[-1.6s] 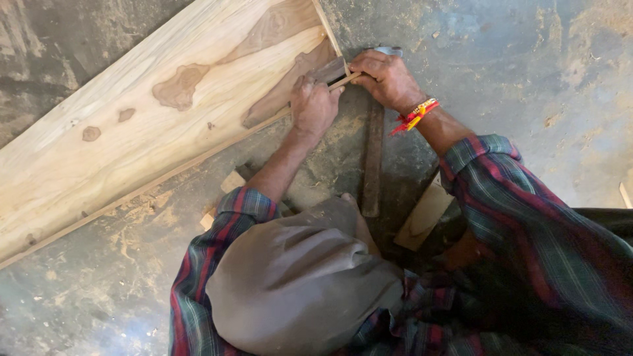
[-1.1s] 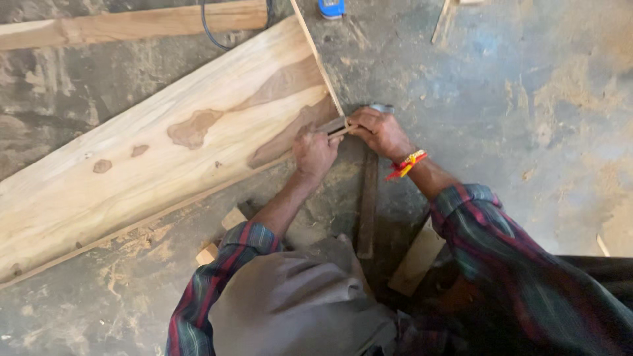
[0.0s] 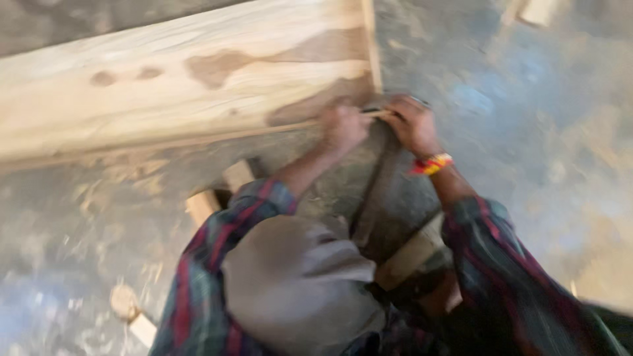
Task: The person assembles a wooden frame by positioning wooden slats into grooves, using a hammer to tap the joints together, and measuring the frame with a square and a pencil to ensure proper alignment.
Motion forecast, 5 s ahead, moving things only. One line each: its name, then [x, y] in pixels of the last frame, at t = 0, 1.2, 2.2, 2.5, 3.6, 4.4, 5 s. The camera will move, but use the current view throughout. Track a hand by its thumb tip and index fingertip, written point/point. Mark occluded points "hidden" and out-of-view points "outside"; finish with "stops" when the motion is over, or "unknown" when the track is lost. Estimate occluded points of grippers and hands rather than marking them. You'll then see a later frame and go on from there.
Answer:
metal try square: [370, 108] [364, 101] [364, 100] [362, 96] [381, 131] [370, 142] [354, 134]
left hand: [366, 107]/[353, 99] [339, 104]/[340, 105] [341, 105]/[341, 102] [341, 103]/[340, 100] [341, 103]/[339, 107] [336, 104]/[333, 112] [326, 103]/[326, 108]
right hand: [384, 118]/[389, 109] [366, 106]/[370, 96] [371, 109]/[379, 82] [372, 110]/[379, 82] [394, 46]/[393, 31] [397, 51]/[398, 47] [400, 50]/[397, 39]

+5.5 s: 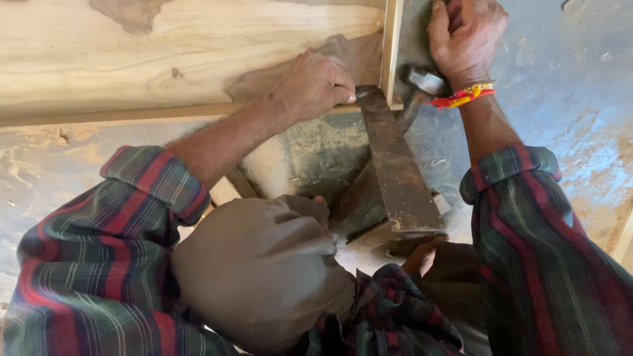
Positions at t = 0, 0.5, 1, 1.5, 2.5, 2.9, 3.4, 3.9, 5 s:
metal try square: [391, 153] [387, 153] [385, 150] [387, 156] [392, 154] [393, 154] [388, 144] [387, 130] [393, 111]
left hand: [352, 94]/[347, 97] [354, 97]/[349, 95] [355, 97]/[347, 97] [353, 96]/[347, 96] [352, 89]/[350, 94] [351, 93]/[348, 95] [354, 93]/[351, 92] [354, 94]/[352, 90] [354, 90]/[350, 81]
right hand: [444, 9]/[450, 24] [438, 6]/[440, 17] [437, 75]/[433, 65] [409, 104]/[399, 94] [400, 86]/[395, 71] [399, 88]/[396, 73] [392, 89]/[397, 78] [391, 92]/[395, 81] [399, 89]/[398, 75]

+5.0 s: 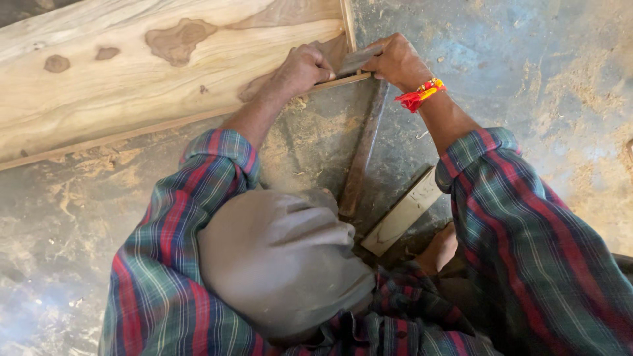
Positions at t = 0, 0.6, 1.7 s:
metal try square: [356, 60] [199, 20] [193, 49]
left hand: [332, 75]/[328, 71] [232, 47]/[233, 46] [363, 36]/[350, 36]

